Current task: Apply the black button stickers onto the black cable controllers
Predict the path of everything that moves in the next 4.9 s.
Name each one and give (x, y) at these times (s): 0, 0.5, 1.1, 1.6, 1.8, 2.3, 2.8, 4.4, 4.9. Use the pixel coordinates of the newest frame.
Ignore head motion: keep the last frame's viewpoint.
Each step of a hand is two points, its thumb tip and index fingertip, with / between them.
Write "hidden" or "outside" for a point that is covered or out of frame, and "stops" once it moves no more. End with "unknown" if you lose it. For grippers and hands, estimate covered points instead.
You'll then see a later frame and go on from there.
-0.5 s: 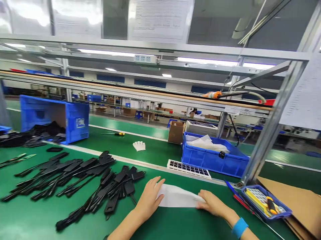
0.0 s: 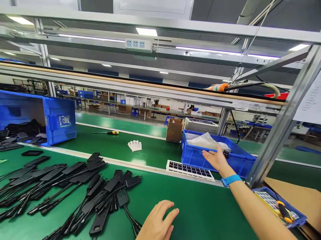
white sheet of black button stickers: (191, 171) (189, 171) (202, 229) outside outside outside outside outside outside
left hand: (165, 224)/(177, 212) (167, 220)/(174, 210) (167, 229)/(173, 216) outside outside outside outside unknown
right hand: (206, 148)/(202, 152) (190, 170)/(190, 175) (195, 227)/(190, 206) outside outside outside outside outside outside

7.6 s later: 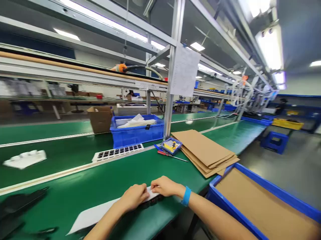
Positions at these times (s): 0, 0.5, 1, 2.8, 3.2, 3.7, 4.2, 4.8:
white sheet of black button stickers: (113, 209) (131, 204) (135, 203) (112, 176) stops
black cable controller: hidden hidden hidden (31, 179) (106, 187) (113, 189) stops
black button sticker: hidden hidden hidden (129, 162) (119, 176) (115, 187) stops
left hand: (145, 194)/(144, 196) (136, 208)/(136, 205) (114, 215)/(113, 217) (51, 180)/(56, 167) (116, 191)/(116, 186) (120, 197)/(123, 185) (120, 196)/(124, 185) (121, 195)/(125, 183)
right hand: (154, 192)/(152, 193) (157, 190)/(156, 192) (157, 188)/(161, 192) (137, 156)/(138, 157) (127, 169)/(131, 171) (121, 179)/(126, 179) (119, 181)/(124, 180) (118, 181)/(124, 180)

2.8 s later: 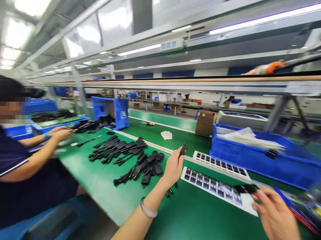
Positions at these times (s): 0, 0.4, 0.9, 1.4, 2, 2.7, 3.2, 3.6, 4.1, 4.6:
black cable controller: (182, 153) (214, 199) (222, 210) (223, 212) (223, 212) (220, 209) (217, 203) (235, 195) (309, 232) (309, 232)
black button sticker: (246, 189) (231, 201) (224, 211) (224, 211) (224, 211) (220, 209) (217, 201) (234, 194) (309, 231) (309, 231)
black button sticker: (237, 197) (237, 197) (237, 197) (237, 197) (237, 197) (237, 197) (237, 197) (239, 200) (241, 205) (243, 192)
left hand: (183, 157)/(184, 149) (220, 208)/(217, 199) (228, 224)/(227, 208) (229, 224)/(229, 209) (230, 223)/(231, 209) (218, 200)/(225, 207) (222, 202)/(220, 200) (221, 205)/(218, 188) (214, 212)/(213, 195) (172, 169)/(166, 162)
right hand: (257, 189)/(255, 190) (240, 196)/(241, 201) (228, 200)/(232, 204) (227, 201)/(231, 205) (226, 200)/(231, 205) (218, 207)/(219, 196) (220, 204)/(215, 192) (237, 203)/(236, 186) (243, 195)/(240, 194) (251, 194)/(252, 193)

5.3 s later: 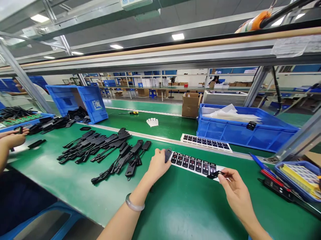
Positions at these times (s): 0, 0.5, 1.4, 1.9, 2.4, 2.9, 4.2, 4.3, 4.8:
black cable controller: (167, 156) (194, 179) (206, 188) (207, 189) (207, 191) (208, 191) (239, 178) (261, 188) (269, 190)
black button sticker: (215, 175) (218, 177) (215, 185) (208, 189) (208, 190) (208, 191) (238, 176) (243, 178) (269, 189)
left hand: (167, 160)/(166, 153) (196, 171)/(200, 177) (211, 201)/(210, 186) (211, 206)/(211, 186) (212, 204)/(213, 185) (212, 205)/(211, 189) (200, 186)/(197, 171) (198, 188)/(196, 172) (200, 189)/(198, 176)
right hand: (220, 175)/(221, 173) (226, 174)/(223, 172) (218, 177)/(217, 175) (209, 181)/(209, 181) (209, 181)/(210, 176) (209, 181)/(213, 176) (244, 184)/(242, 173) (252, 182)/(249, 170) (226, 168)/(225, 169)

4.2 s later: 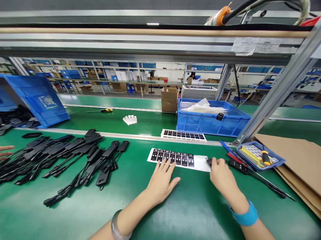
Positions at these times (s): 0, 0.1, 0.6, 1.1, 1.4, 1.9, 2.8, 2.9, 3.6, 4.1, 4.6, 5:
black cable controller: (212, 164) (228, 169) (233, 170) stops
black cable controller: (123, 146) (123, 146) (123, 146) (134, 150) (154, 153) (183, 181) (186, 181) (186, 181) (182, 179) (181, 175) (232, 172) (231, 176)
black button sticker: (211, 163) (214, 164) (233, 169) stops
black button sticker: (191, 161) (191, 161) (195, 163) (194, 163) (192, 166) (187, 176) (187, 180) (187, 180) (182, 179) (181, 172) (209, 174) (231, 175)
left hand: (179, 179)/(177, 165) (178, 181)/(175, 166) (179, 182)/(177, 170) (132, 152)/(133, 147) (156, 154)/(153, 150) (187, 193)/(184, 179) (191, 190)/(187, 181) (191, 190)/(187, 181) (179, 174)/(181, 176) (182, 175)/(181, 171) (173, 180)/(174, 170) (175, 183)/(177, 176)
right hand: (216, 169)/(214, 160) (221, 165)/(219, 156) (201, 158)/(200, 159) (200, 161)/(200, 160) (199, 164)/(198, 163) (190, 169)/(189, 168) (187, 173)/(188, 167) (187, 172)/(188, 168) (177, 191)/(180, 166) (183, 176)/(180, 163) (225, 167)/(221, 157) (194, 162)/(193, 165)

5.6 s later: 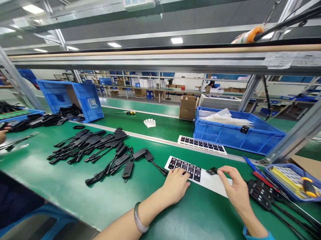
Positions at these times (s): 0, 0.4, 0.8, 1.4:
black cable controller: (148, 156) (145, 157) (182, 169) (201, 189)
black button sticker: (213, 171) (216, 176) (215, 177) (207, 183)
left hand: (187, 180)/(188, 174) (152, 154)/(151, 153) (188, 176)/(187, 168) (204, 207)/(198, 177)
right hand: (220, 172)/(219, 173) (222, 173)/(221, 173) (220, 175)/(218, 177) (207, 179)/(207, 182)

